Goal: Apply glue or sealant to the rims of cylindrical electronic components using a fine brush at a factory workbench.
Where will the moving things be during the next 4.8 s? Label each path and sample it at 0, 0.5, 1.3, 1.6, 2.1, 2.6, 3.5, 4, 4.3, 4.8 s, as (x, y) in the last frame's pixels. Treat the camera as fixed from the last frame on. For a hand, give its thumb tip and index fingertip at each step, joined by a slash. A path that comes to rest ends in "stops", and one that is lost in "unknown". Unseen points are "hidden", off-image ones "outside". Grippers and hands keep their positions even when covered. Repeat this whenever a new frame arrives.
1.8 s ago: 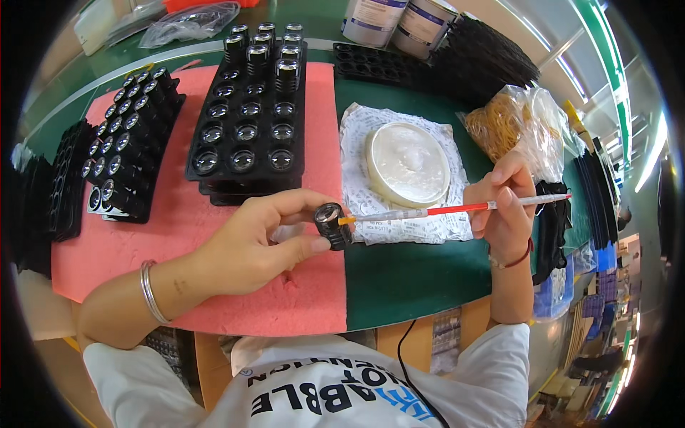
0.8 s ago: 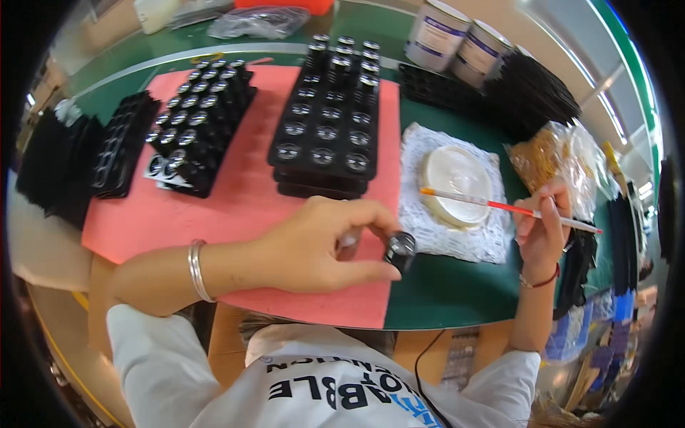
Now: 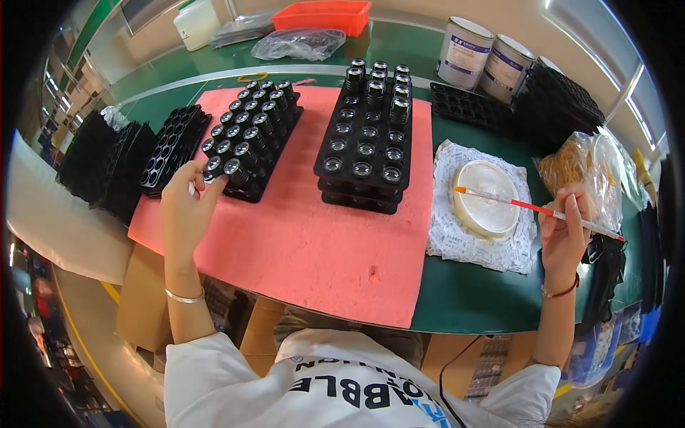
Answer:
red-handled fine brush: (538, 209) (542, 213) (585, 235) (579, 241) (569, 240) (560, 235) (529, 240) (519, 239) (519, 234) (526, 225)
black cylindrical component: (376, 92) (376, 92) (361, 89) (362, 78) (400, 270) (409, 254) (420, 229) stops
left hand: (218, 178)/(206, 165) (210, 180)/(201, 167) (357, 100)/(340, 85) (358, 87)/(345, 63) (385, 281)/(401, 252) (402, 271)/(408, 246) (415, 246)/(415, 226) stops
right hand: (574, 193)/(562, 192) (576, 196)/(562, 196) (573, 202)/(568, 221) (559, 208)/(562, 229) (553, 208)/(550, 231) (575, 209)/(552, 231) (593, 215)/(574, 225) (574, 227)/(560, 234) (568, 224)/(555, 231) (568, 216)/(556, 224)

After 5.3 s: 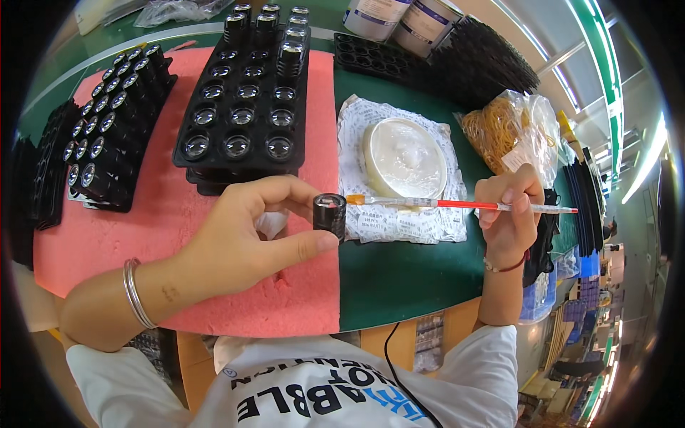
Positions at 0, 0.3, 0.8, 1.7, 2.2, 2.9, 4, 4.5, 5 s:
red-handled fine brush: (463, 204) (467, 220) (494, 225) (465, 222) (459, 208) (489, 200) (487, 193) stops
black cylindrical component: (330, 215) (331, 226) (332, 231) (331, 224) (329, 215) (333, 258) (70, 176) stops
left hand: (328, 242)/(324, 212) (327, 253)/(325, 221) (326, 259)/(325, 227) (327, 249)/(326, 221) (321, 238)/(327, 210) (317, 291)/(317, 234) (77, 189)/(72, 178) stops
right hand: (525, 196)/(509, 200) (509, 219)/(501, 212) (513, 224)/(496, 208) (527, 219)/(506, 206) (503, 210)/(494, 202) (534, 179)/(514, 190) (524, 169)/(508, 185) (521, 168)/(502, 183) (517, 169)/(501, 186)

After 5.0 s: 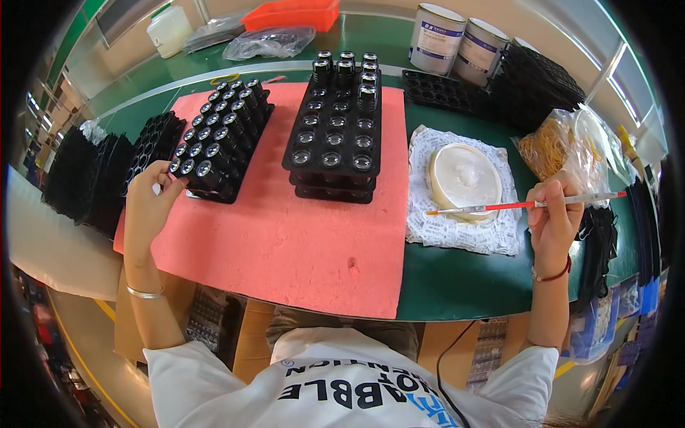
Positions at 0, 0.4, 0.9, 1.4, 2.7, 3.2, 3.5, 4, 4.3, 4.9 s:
red-handled fine brush: (529, 204) (524, 201) (523, 208) (533, 195) (542, 194) (536, 196) (532, 196) (532, 194) (530, 196) (530, 207)
black cylindrical component: (175, 168) (177, 164) (176, 166) (162, 173) stops
left hand: (181, 180)/(174, 173) (182, 176)/(178, 168) (180, 178)/(176, 169) (168, 182)/(163, 171) stops
right hand: (554, 178)/(543, 195) (545, 175)/(535, 193) (543, 182)/(533, 200) (560, 167)/(545, 185) (551, 168)/(537, 186) (558, 171)/(543, 186) (555, 170)/(540, 185) (556, 169)/(539, 183) (554, 169)/(537, 184) (538, 182)/(529, 195)

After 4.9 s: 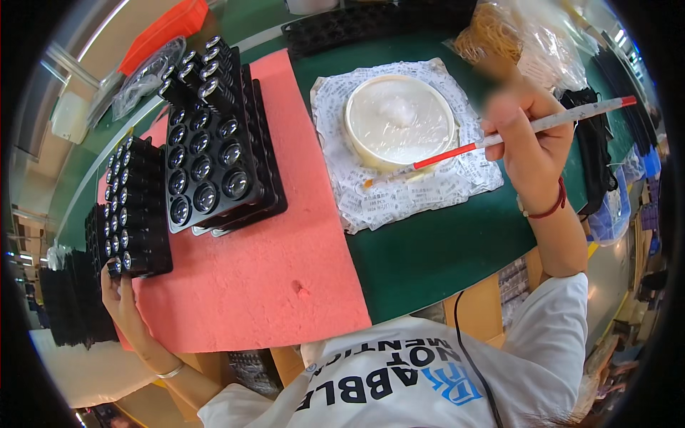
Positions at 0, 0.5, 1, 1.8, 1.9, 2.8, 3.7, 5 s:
red-handled fine brush: (497, 139) (490, 126) (488, 129) (499, 120) (497, 118) (500, 119) (502, 122) (511, 120)
black cylindrical component: (113, 267) (113, 270) (116, 271) (120, 261) (120, 263) (122, 261) (128, 251) hidden
black plastic tray with round holes: (91, 240) (91, 240) (91, 240) (91, 240) (91, 240) (91, 240) (103, 252) (122, 209)
left hand: (123, 275)/(115, 260) (123, 276)/(117, 261) (126, 274)/(119, 261) (128, 266)/(123, 258) (128, 267)/(123, 258) (129, 275)/(118, 260) (104, 248)/(86, 253) (129, 182)/(97, 184)
right hand: (497, 100)/(490, 119) (527, 68)/(503, 89) (525, 66)/(515, 89) (532, 65)/(526, 94) (531, 64)/(525, 93) (534, 64)/(529, 96) (537, 67)/(527, 96) (550, 65)/(537, 90)

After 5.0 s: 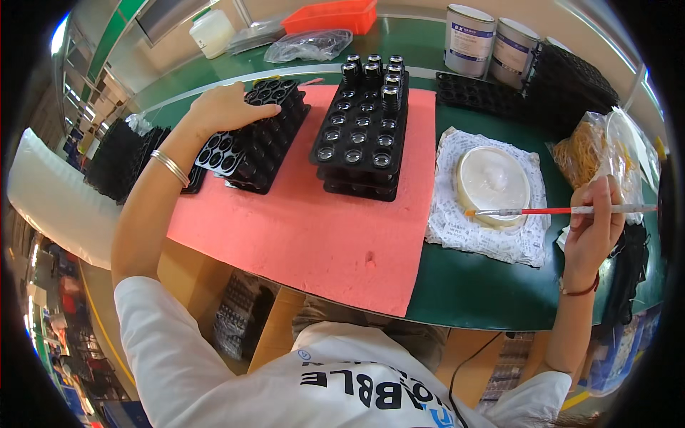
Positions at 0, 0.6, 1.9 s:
left hand: (276, 110)/(239, 94) (284, 113)/(247, 94) (284, 114)/(246, 107)

